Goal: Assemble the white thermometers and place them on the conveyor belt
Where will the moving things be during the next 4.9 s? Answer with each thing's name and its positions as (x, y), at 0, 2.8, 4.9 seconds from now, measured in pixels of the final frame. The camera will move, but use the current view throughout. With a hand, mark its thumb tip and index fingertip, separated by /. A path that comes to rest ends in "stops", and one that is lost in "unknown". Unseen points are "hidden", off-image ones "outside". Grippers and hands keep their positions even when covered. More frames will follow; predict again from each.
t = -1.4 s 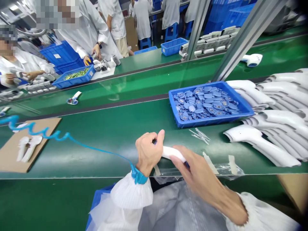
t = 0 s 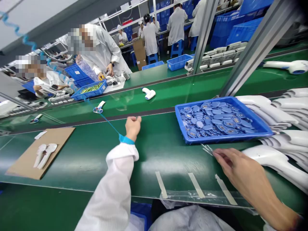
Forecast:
white thermometer body with blue display: (100, 107) (131, 105) (186, 168)
left hand: (139, 117)/(136, 119) (131, 105)/(130, 107) (185, 162)/(185, 160)
right hand: (217, 153)/(215, 156) (202, 175)/(197, 182) unknown

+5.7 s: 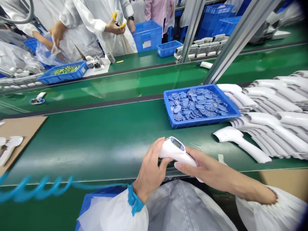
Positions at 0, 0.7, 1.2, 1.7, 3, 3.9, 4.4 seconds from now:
white thermometer body with blue display: (177, 148) (161, 153) (162, 160) (166, 153) (162, 132) (168, 153) (162, 152)
white plastic half shell: (176, 155) (161, 158) (164, 158) (166, 157) (162, 136) (167, 156) (160, 154)
left hand: (169, 157)/(166, 140) (176, 161)/(171, 152) (171, 159)/(172, 154) (175, 157)/(170, 151) (165, 140)/(161, 139) (155, 134)/(152, 148) (148, 122)/(152, 137)
right hand: (176, 163)/(172, 159) (159, 137)/(169, 150) (156, 135)/(166, 152) (162, 130)/(169, 147) (166, 131)/(166, 124) (172, 158)/(168, 152) (161, 156)/(162, 158)

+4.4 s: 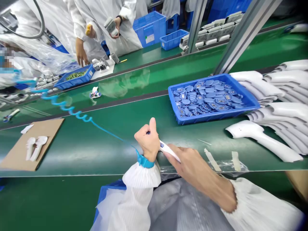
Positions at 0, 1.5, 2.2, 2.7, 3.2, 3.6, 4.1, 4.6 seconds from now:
white thermometer body with blue display: (164, 148) (205, 56) stops
white thermometer body with blue display: (95, 93) (115, 87) (163, 153) (176, 142) (181, 145) (172, 145) (190, 142) (181, 136)
white plastic half shell: (263, 137) (263, 137) (263, 137) (263, 137) (263, 137) (263, 137) (253, 134) (236, 139)
left hand: (152, 118)/(157, 133) (115, 92)/(114, 93) (174, 149)/(170, 147) (179, 142)/(175, 140) (182, 147)/(179, 144) (180, 153)/(178, 149) (187, 144)/(184, 138) (174, 136)/(173, 134)
right hand: (166, 152)/(168, 153) (170, 139)/(168, 141) (175, 163)/(172, 161) (214, 139)/(216, 141) (227, 145)/(212, 138) (195, 153)/(173, 147) (257, 142)/(261, 139) (242, 147)/(244, 138)

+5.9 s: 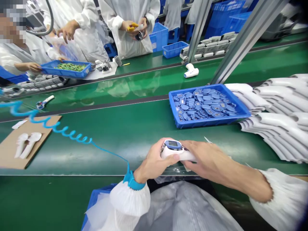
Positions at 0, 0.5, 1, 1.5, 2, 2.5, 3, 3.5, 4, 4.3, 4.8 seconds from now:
white thermometer body with blue display: (175, 147) (180, 149) (180, 157) (166, 150) (171, 156) (168, 151) (169, 149) (155, 136) (160, 129) (163, 132) (166, 140)
white plastic half shell: (178, 155) (179, 155) (180, 166) (165, 157) (168, 162) (167, 157) (166, 152) (155, 138) (160, 131) (164, 133) (167, 140)
small blue plastic cap: hidden hidden hidden hidden hidden hidden hidden (186, 103) (173, 125) (172, 128) (185, 139)
left hand: (182, 155)/(177, 144) (183, 161)/(173, 145) (174, 166)/(170, 147) (179, 163)/(169, 152) (182, 162)/(176, 150) unknown
right hand: (187, 157)/(178, 150) (184, 165)/(181, 162) (186, 177)/(175, 164) (168, 140)/(169, 146) (163, 135)/(176, 152) (161, 135)/(172, 152) (170, 125)/(175, 137) (184, 105)/(184, 104) (175, 124)/(168, 122) (171, 130)/(161, 125) (177, 140)/(173, 135)

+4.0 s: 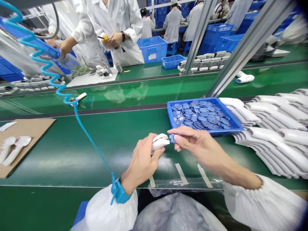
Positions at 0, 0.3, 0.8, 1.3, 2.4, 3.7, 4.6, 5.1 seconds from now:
white thermometer body with blue display: (159, 141) (164, 144) (167, 151) (169, 160) (165, 174) (171, 93) stops
white thermometer body with blue display: (78, 99) (78, 99) (78, 99) (78, 99) (78, 99) hidden (184, 172) (211, 164)
white plastic half shell: (159, 144) (163, 147) (165, 154) (165, 161) hidden hidden hidden hidden
small blue plastic cap: (172, 138) (171, 141) (184, 152) hidden hidden hidden hidden hidden
left hand: (162, 148)/(161, 143) (164, 149)/(164, 147) (157, 142)/(157, 151) (152, 145)/(156, 155) (170, 151)/(161, 162) unknown
right hand: (174, 137)/(167, 134) (171, 143)/(160, 137) (176, 153)/(171, 147) (176, 153)/(175, 169) (169, 180)/(165, 172) (175, 152)/(171, 147) (194, 157)/(191, 161) (252, 145)/(260, 142)

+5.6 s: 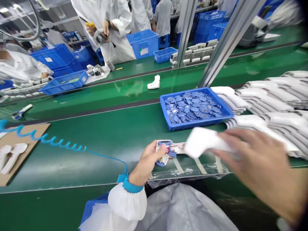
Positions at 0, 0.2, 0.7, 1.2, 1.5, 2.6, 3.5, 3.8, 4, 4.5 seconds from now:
white thermometer body with blue display: (170, 150) (169, 147) (151, 158) (138, 169) (140, 165) (149, 141) (155, 141) (155, 146) (156, 153) (147, 150)
white plastic half shell: (199, 148) (176, 155) (159, 158) (159, 162) (161, 159) (157, 146) (160, 144) (161, 151) (162, 158) (149, 154)
left hand: (168, 144)/(170, 145) (172, 149)/(171, 146) (174, 163)/(168, 155) (170, 165)/(163, 162) (165, 164)/(159, 163) (158, 133)/(160, 134) (163, 143)/(163, 139) (154, 139)/(155, 146) (153, 136)/(150, 152) (136, 128)/(141, 143)

